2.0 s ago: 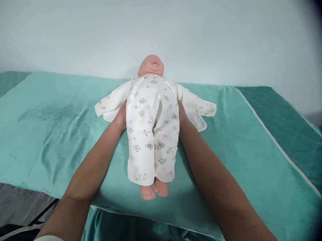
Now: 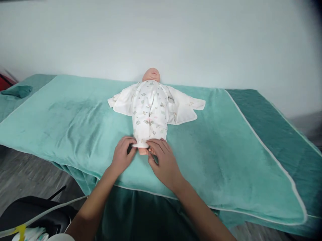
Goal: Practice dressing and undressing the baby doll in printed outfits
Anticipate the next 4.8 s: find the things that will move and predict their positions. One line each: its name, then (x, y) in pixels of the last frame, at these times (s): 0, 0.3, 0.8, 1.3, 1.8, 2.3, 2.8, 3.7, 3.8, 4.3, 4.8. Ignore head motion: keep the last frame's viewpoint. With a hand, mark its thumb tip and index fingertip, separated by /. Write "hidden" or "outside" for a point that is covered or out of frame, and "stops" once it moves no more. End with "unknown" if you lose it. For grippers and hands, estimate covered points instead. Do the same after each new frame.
white printed baby pants: (149, 119) (149, 120) (149, 122) (153, 122) (154, 122) (152, 123) (155, 123) (152, 121) (152, 121) (153, 123) (153, 125)
left hand: (135, 146)/(137, 144) (134, 148)/(134, 146) (132, 152)/(132, 149) (151, 150)/(155, 144) (151, 152)/(153, 153) (144, 154)/(147, 148) (139, 159)/(150, 159) (141, 116)/(144, 110) (142, 116)/(144, 110) (136, 115)/(134, 120) (130, 120)/(131, 124)
right hand: (150, 153)/(144, 144) (140, 149)/(140, 145) (165, 152)/(162, 145) (164, 149)/(164, 151) (168, 153)/(168, 154) (171, 148)/(171, 156) (172, 144)/(172, 152) (159, 120)/(156, 119) (160, 117)/(156, 116) (163, 125)/(157, 123) (174, 125)/(168, 124)

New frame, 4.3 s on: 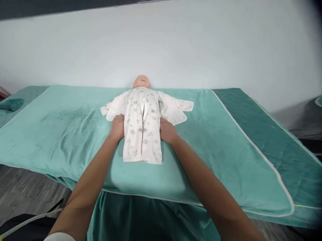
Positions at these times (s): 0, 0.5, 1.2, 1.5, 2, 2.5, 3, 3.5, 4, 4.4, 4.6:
white printed baby shirt: (142, 99) (143, 101) (143, 103) (143, 104) (142, 106) (141, 108) (142, 105) (145, 111) stops
left hand: (129, 121)/(127, 126) (123, 126)/(124, 130) (110, 119)/(111, 116) (113, 117)/(108, 114) (111, 115)/(111, 115) (108, 108)/(114, 111) (149, 117)/(151, 117) (140, 88)/(142, 92) (140, 88)/(140, 90) (142, 85)/(143, 88) (142, 87)/(143, 88)
right hand: (155, 129)/(150, 128) (166, 128)/(161, 127) (176, 120)/(174, 117) (176, 118)/(181, 117) (145, 120)/(146, 122) (142, 95)/(142, 90) (143, 96)/(142, 91) (143, 94)/(148, 95) (144, 86)/(145, 91) (144, 85)/(144, 88) (144, 86)/(145, 87)

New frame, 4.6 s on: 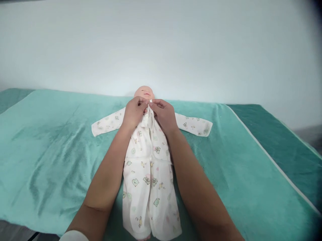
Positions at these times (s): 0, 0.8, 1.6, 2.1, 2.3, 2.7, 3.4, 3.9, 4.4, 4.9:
left hand: (147, 103)/(147, 105) (147, 105)/(145, 102) (142, 113)/(146, 114) (145, 118)/(144, 119) (148, 114)/(147, 116) (149, 115)/(148, 117) (147, 119)/(148, 114) (150, 135)/(149, 136) (154, 131)/(149, 131) (155, 131)/(151, 131)
right hand: (149, 103)/(150, 104) (144, 113)/(146, 107) (148, 124)/(151, 124) (152, 119)/(150, 120) (153, 116)/(152, 116) (150, 119)/(150, 116) (148, 129)/(148, 117) (154, 136)/(157, 140) (154, 132)/(155, 132) (152, 134)/(155, 131)

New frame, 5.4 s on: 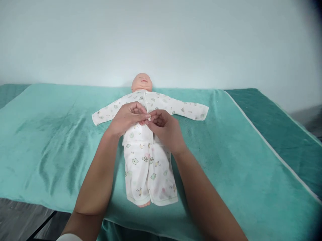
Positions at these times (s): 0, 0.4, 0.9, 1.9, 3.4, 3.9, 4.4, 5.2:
left hand: (154, 115)/(145, 115) (152, 117)/(144, 114) (134, 104)/(133, 107) (124, 100)/(124, 104) (137, 99)/(141, 91) (144, 98)/(147, 93) (142, 99)/(146, 98) (143, 108)/(148, 109)
right hand: (146, 122)/(148, 117) (143, 126)/(146, 115) (158, 115)/(156, 113) (133, 141)/(132, 145) (149, 117)/(149, 103) (148, 116)/(147, 102) (144, 102)/(141, 97) (145, 113)/(145, 98)

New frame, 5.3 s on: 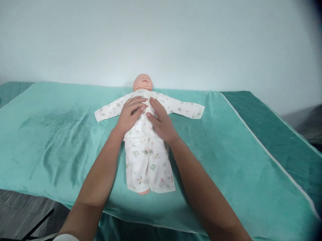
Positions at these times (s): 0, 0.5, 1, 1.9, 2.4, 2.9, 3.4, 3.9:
left hand: (144, 107)/(149, 108) (130, 110)/(133, 102) (105, 117)/(102, 107) (97, 112)/(99, 103) (106, 110)/(105, 105) (105, 110)/(104, 105) (125, 149)/(128, 140) (143, 195)/(141, 177)
right hand: (147, 114)/(146, 100) (157, 115)/(159, 107) (194, 113)/(201, 108) (197, 110)/(198, 105) (199, 111)/(202, 102) (182, 113)/(186, 106) (166, 143)/(163, 134) (147, 192)/(149, 182)

